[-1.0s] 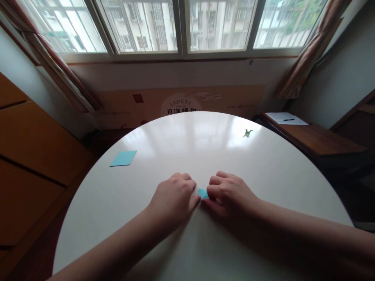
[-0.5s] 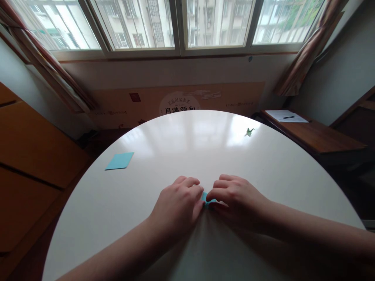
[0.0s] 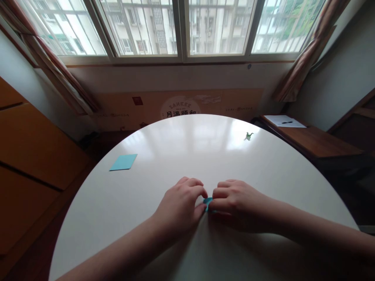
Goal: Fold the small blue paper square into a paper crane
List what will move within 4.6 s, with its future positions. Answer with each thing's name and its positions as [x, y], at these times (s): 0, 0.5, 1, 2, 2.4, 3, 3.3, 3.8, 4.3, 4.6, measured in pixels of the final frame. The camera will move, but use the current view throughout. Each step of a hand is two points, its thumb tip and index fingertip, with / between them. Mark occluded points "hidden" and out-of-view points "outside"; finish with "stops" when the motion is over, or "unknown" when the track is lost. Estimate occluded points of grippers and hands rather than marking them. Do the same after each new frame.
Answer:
small folded blue paper: [207, 204] [211, 205] [212, 199] [213, 198] [216, 203] [216, 206] stops
left hand: [202, 203]/[207, 202] [205, 210]/[210, 212] [207, 211]/[216, 216] [210, 236]/[213, 234] [210, 231]/[220, 224] [207, 226]/[224, 229] [206, 229]/[228, 225] [206, 221]/[223, 226] stops
right hand: [214, 214]/[212, 214] [215, 209]/[218, 210] [217, 210]/[219, 209] [220, 203]/[219, 205] [223, 207]/[223, 210] [223, 210]/[229, 213] [226, 214]/[222, 214] [224, 213]/[222, 216] [223, 213]/[228, 212] [223, 211]/[227, 211]

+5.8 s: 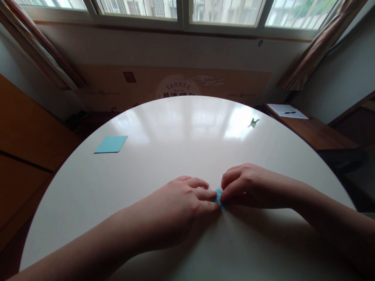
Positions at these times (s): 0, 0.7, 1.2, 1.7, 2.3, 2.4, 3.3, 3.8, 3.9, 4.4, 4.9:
small folded blue paper: [219, 197] [219, 197] [220, 197] [217, 198] [224, 203] [225, 203] [221, 201] stops
left hand: [205, 211]/[226, 218] [207, 211]/[226, 219] [206, 210]/[226, 215] [212, 227]/[224, 218] [214, 225]/[225, 213] [214, 224]/[224, 213] [211, 216]/[227, 211] [211, 220]/[227, 210] [211, 220]/[226, 208] [213, 229]/[225, 219] [210, 220]/[220, 224]
right hand: [227, 203]/[222, 207] [228, 203]/[222, 207] [228, 203]/[222, 207] [224, 194]/[225, 197] [230, 200]/[229, 200] [233, 207]/[232, 203] [231, 204]/[227, 208] [233, 204]/[226, 207] [233, 204]/[226, 207] [231, 205]/[226, 208] [230, 210]/[228, 213]

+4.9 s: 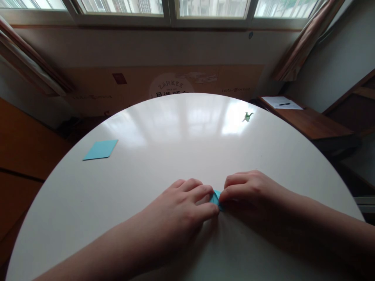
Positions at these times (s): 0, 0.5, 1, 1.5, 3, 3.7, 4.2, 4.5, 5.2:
small folded blue paper: [216, 199] [214, 195] [216, 198] [216, 197] [217, 199] [216, 199] [217, 198] [216, 197] [215, 190]
left hand: [205, 216]/[215, 220] [203, 217]/[215, 213] [202, 216]/[215, 219] [203, 216]/[214, 220] [219, 243]/[218, 224] [218, 236]/[218, 221] [220, 236]/[221, 218] [220, 232]/[218, 216] [217, 242]/[218, 221]
right hand: [225, 204]/[223, 208] [223, 200]/[223, 205] [228, 200]/[230, 207] [229, 200]/[229, 207] [224, 193]/[220, 198] [223, 194]/[220, 199] [223, 192]/[219, 195] [223, 199]/[217, 201] [224, 191]/[218, 194]

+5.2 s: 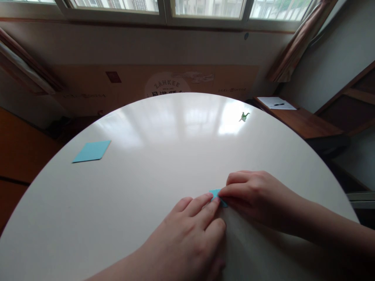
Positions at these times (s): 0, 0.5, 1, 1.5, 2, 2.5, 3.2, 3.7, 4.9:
small folded blue paper: [217, 197] [220, 202] [223, 204] [222, 203] [220, 198] [222, 201] [219, 199] [219, 201] [222, 201]
left hand: [221, 257]/[221, 233] [210, 208]/[219, 205] [211, 220]/[223, 209] [212, 221]/[223, 208] [210, 219]/[221, 206] [211, 228]/[222, 223] [200, 217]/[218, 215] [205, 218]/[217, 212] [218, 229]/[226, 212]
right hand: [227, 198]/[220, 201] [227, 202]/[220, 206] [229, 200]/[224, 204] [230, 200]/[223, 204] [229, 201]/[221, 205] [229, 204]/[222, 207] [229, 204]/[221, 209] [224, 198]/[218, 204] [226, 195]/[227, 203]

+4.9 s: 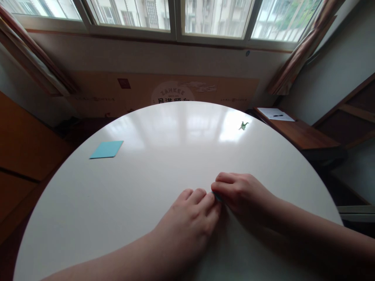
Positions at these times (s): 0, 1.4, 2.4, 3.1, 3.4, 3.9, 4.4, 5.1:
small folded blue paper: [217, 197] [219, 193] [217, 195] [226, 193] [221, 188] [204, 179] [205, 166] [208, 170]
left hand: [213, 219]/[220, 207] [199, 198]/[214, 193] [193, 171]/[198, 165] [189, 171]/[191, 169] [197, 174]/[199, 167] [202, 174]/[201, 175] [203, 164]/[198, 158] [208, 170]/[203, 176]
right hand: [221, 192]/[222, 200] [233, 206]/[232, 215] [223, 204]/[215, 194] [228, 203]/[225, 191] [220, 196]/[218, 182] [195, 183]/[201, 165] [200, 173]/[201, 169] [207, 169]/[206, 174]

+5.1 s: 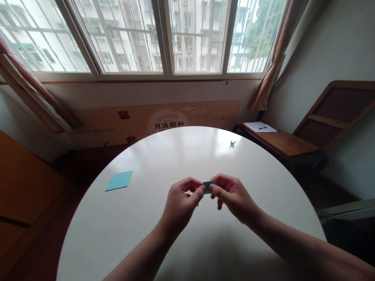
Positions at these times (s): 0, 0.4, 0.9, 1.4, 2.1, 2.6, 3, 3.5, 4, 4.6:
small folded blue paper: [209, 187] [211, 189] [212, 192] [209, 198] [206, 200] [209, 200] [207, 199] stops
left hand: [208, 187]/[206, 192] [207, 185]/[206, 192] [213, 191]/[209, 194] [210, 193]/[206, 191] [204, 198]/[203, 201] [203, 198]/[206, 201] [203, 196]/[203, 200] [204, 198]/[206, 201] [202, 198]/[206, 202] [204, 194]/[205, 199]
right hand: [207, 187]/[208, 190] [209, 188]/[209, 193] [209, 192]/[214, 197] [207, 190]/[208, 194] [206, 196]/[208, 198] [212, 197]/[214, 200] [209, 197]/[212, 200] [210, 198]/[210, 201] [210, 200]/[209, 200] [209, 193]/[207, 196]

